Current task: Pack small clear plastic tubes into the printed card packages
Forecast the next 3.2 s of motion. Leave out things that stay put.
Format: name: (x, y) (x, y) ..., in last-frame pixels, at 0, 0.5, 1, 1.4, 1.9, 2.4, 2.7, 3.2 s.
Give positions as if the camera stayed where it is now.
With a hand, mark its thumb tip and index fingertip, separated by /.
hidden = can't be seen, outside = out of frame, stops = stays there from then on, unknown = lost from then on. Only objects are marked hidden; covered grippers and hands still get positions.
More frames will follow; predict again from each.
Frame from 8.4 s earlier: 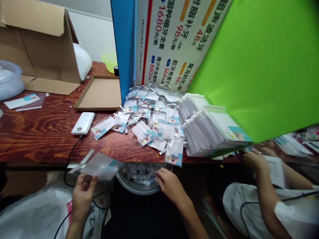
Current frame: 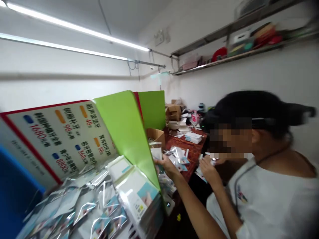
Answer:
bunch of sleeved card packages: hidden hidden (100, 225) (105, 224) outside outside outside outside

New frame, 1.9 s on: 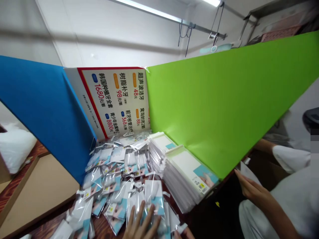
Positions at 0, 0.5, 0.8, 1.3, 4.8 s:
bunch of sleeved card packages: (149, 211) (162, 237) outside outside hidden
left hand: (153, 228)/(161, 216) outside outside outside/(145, 229) unknown

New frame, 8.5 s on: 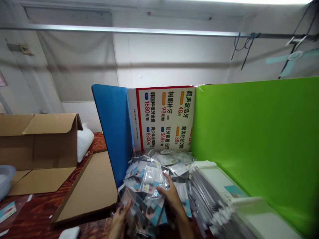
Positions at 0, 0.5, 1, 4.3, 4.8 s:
large bunch of sleeved card packages: (147, 198) (152, 197) (160, 204) hidden hidden
left hand: (133, 202)/(131, 201) (148, 197)/(142, 194) (153, 206)/(146, 204) unknown
right hand: (158, 187)/(163, 173) (166, 193)/(165, 181) (169, 209)/(174, 190) unknown

